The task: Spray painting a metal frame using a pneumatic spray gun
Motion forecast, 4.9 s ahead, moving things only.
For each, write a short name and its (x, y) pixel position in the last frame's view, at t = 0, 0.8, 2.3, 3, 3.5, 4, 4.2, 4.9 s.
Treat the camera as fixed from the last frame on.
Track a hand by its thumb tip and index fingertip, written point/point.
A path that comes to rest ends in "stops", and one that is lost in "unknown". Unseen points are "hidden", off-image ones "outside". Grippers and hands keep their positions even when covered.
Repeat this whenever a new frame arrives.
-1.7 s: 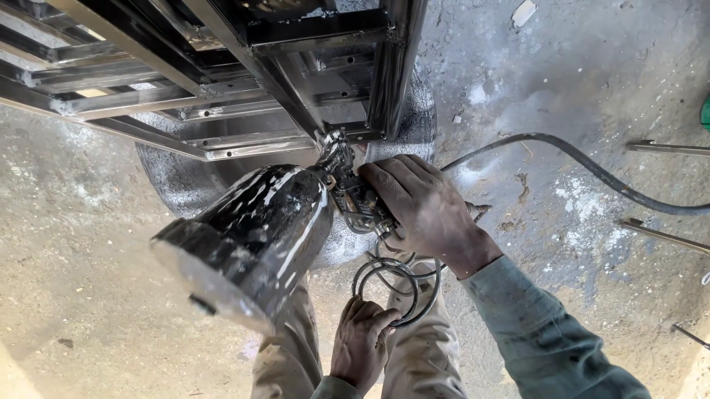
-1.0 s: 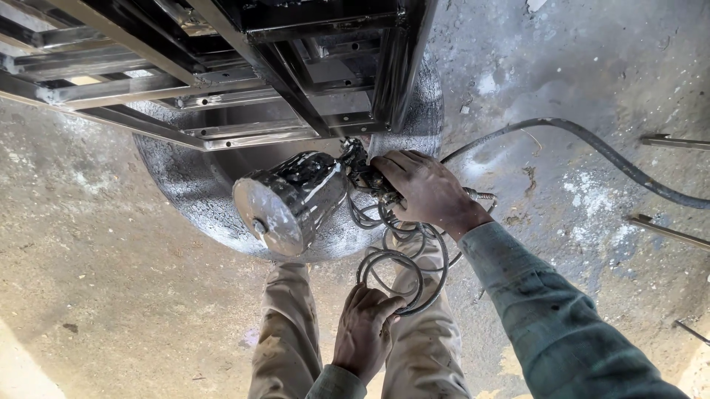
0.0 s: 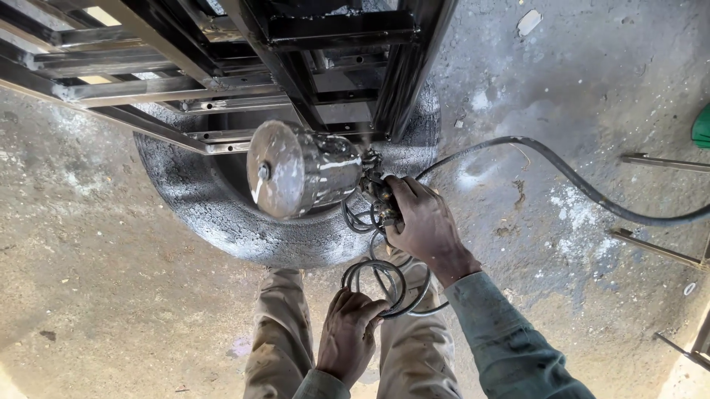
paint spray gun with metal cup: (336, 173) (314, 187) (328, 139) (328, 134) (303, 184) (269, 215) (259, 211) (260, 212)
coiled black air hose: (388, 277) (388, 279) (389, 278) (379, 283) (369, 285) (332, 300) (319, 295) (312, 300)
left hand: (378, 317)/(390, 306) (379, 320)/(393, 307) (380, 318)/(394, 307) (375, 319)/(387, 308) (364, 321)/(371, 311) (334, 324)/(339, 321) (326, 323)/(327, 321) (319, 325)/(323, 324)
right hand: (393, 220)/(386, 182) (380, 208)/(370, 173) (382, 194)/(380, 150) (378, 202)/(378, 161) (366, 224)/(357, 190) (326, 261)/(321, 214) (316, 258)/(312, 216) (317, 252)/(308, 215)

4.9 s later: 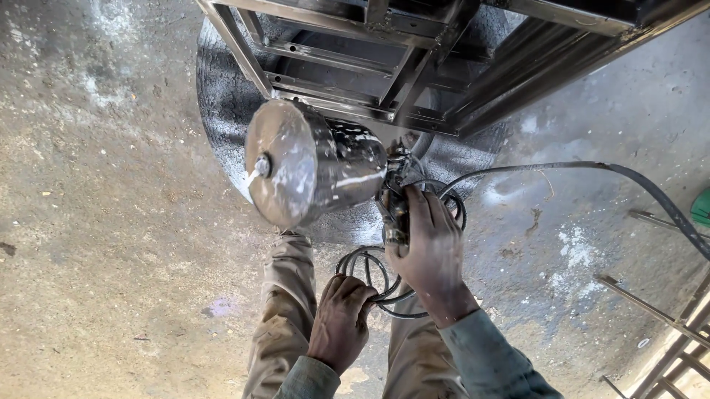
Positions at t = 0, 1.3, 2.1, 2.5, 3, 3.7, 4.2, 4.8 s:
paint spray gun with metal cup: (353, 170) (307, 155) (256, 150) (305, 133) (238, 127) (222, 163) (238, 159) (174, 160)
coiled black air hose: (368, 272) (352, 276) (342, 272) (352, 270) (335, 269) (337, 267) stops
left hand: (372, 298)/(376, 298) (358, 298)/(361, 297) (347, 295)/(350, 292) (353, 298)/(355, 294) (345, 295)/(348, 293) (347, 294)/(350, 292) stops
right hand: (397, 224)/(409, 185) (348, 219)/(350, 188) (313, 207)/(314, 173) (342, 199)/(348, 172) (293, 193)/(296, 162) (305, 213)/(289, 163) (303, 203)/(297, 162) (293, 214)/(280, 139)

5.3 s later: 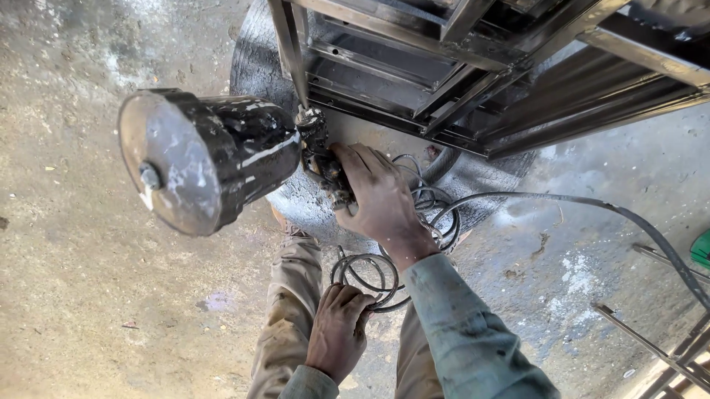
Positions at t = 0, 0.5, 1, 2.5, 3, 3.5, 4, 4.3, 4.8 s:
paint spray gun with metal cup: (257, 150) (274, 155) (214, 148) (234, 185) (184, 100) outside outside (477, 1) (550, 29)
coiled black air hose: (368, 275) (372, 276) (351, 275) (265, 273) (164, 217) (176, 196) (205, 219) (201, 194) (173, 159)
left hand: (370, 308)/(372, 306) (374, 308)/(378, 304) (364, 308)/(365, 303) (246, 291)/(254, 283) (121, 249)/(139, 242) (101, 230)/(132, 230) (149, 235)/(192, 233) (136, 216)/(185, 214) (111, 206)/(139, 204)
right hand: (339, 199)/(335, 145) (343, 204)/(336, 162) (309, 219)/(311, 142) (292, 264)/(313, 199) (219, 206)/(234, 164) (228, 154)/(277, 79) (160, 83)/(175, 99) (259, 90)/(291, 89) (340, 88)/(362, 118)

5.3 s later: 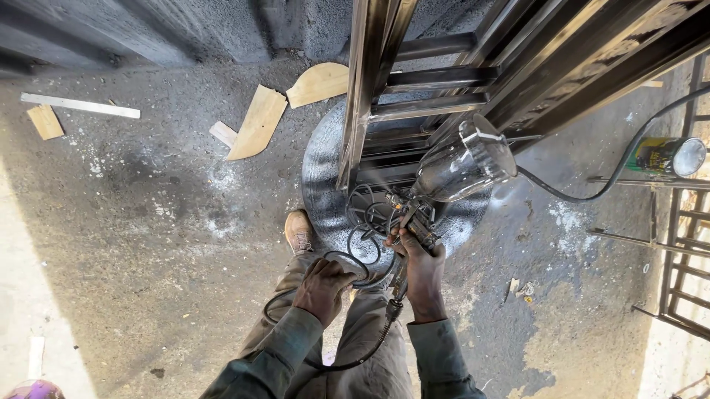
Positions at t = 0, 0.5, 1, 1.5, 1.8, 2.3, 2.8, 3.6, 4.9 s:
paint spray gun with metal cup: (442, 186) (480, 172) (498, 171) (432, 191) (437, 199) (475, 181) (491, 177) (468, 184) (473, 203)
coiled black air hose: (364, 260) (368, 264) (372, 264) (358, 271) (355, 273) (349, 267) (345, 265) (358, 269) (366, 271)
left hand: (352, 285)/(356, 280) (351, 286)/(358, 279) (352, 286)/(358, 276) (341, 286)/(351, 277) (334, 287)/(345, 279) (323, 283)/(333, 274) (318, 279)/(327, 269) (336, 284)/(342, 276) (342, 292)/(354, 283)
right hand: (402, 230)/(401, 222) (437, 228)/(429, 214) (452, 229)/(444, 212) (400, 231)/(395, 236) (399, 244)/(393, 243) (421, 235)/(417, 219) (441, 227)/(431, 207) (437, 229)/(430, 213) (432, 231)/(431, 225)

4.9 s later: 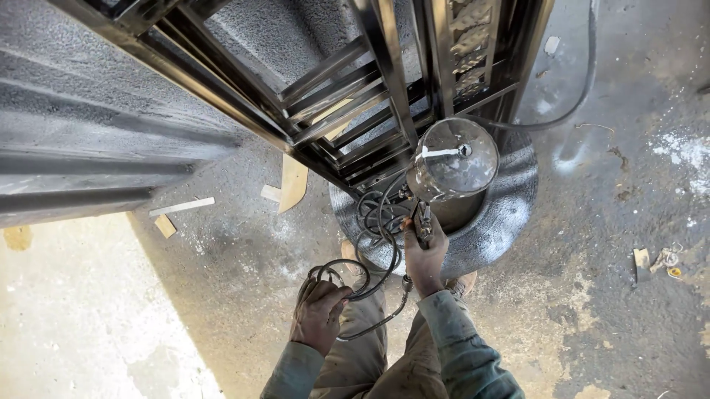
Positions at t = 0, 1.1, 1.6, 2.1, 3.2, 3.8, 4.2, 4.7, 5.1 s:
paint spray gun with metal cup: (442, 180) (396, 167) (344, 188) (341, 186) (348, 196) (364, 181) (359, 183) (357, 172) (333, 150)
coiled black air hose: (361, 277) (354, 271) (368, 278) (353, 267) (358, 265) (359, 267) (355, 258) (354, 250) (364, 255)
left hand: (341, 301)/(350, 291) (335, 299)/(347, 287) (365, 297)/(375, 293) (348, 286)/(357, 286) (347, 283)/(357, 279) (347, 295)/(354, 280) (340, 279)/(352, 273) (335, 269)/(346, 266) (340, 269)/(349, 265)
right hand: (406, 221)/(407, 216) (381, 224)/(386, 215) (382, 245)/(384, 206) (375, 236)/(381, 193) (389, 238)/(390, 195) (393, 229)/(398, 197) (376, 236)/(381, 209) (363, 225)/(387, 192) (373, 198)/(388, 142)

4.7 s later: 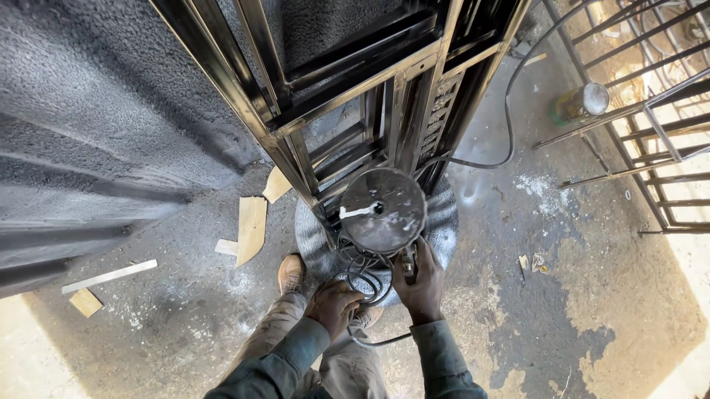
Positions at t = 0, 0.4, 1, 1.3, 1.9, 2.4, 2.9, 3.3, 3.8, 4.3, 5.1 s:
paint spray gun with metal cup: (388, 222) (389, 209) (385, 213) (385, 215) (379, 203) (384, 183) (381, 187) (352, 200) (385, 181) (401, 187) (415, 164)
coiled black air hose: (369, 283) (382, 285) (385, 286) (388, 288) (384, 281) (381, 277) (376, 275) (362, 279) (365, 281) (373, 274) (363, 267)
left hand: (357, 301)/(364, 297) (364, 299)/(372, 294) (376, 301)/(388, 301) (383, 303)/(389, 303) (370, 301)/(384, 300) (367, 299)/(376, 293) (359, 293)/(372, 287) (355, 297)/(367, 291) (354, 301)/(362, 293) (359, 290)/(361, 287) (354, 288)/(358, 281)
right hand: (398, 259)/(412, 234) (418, 239)/(431, 203) (410, 248)/(419, 218) (410, 252)/(417, 223) (405, 244)/(413, 213) (406, 220)/(425, 183) (401, 230)/(419, 195) (381, 254)/(393, 220) (384, 242)/(398, 213) (379, 250)/(378, 249) (390, 232)/(392, 231)

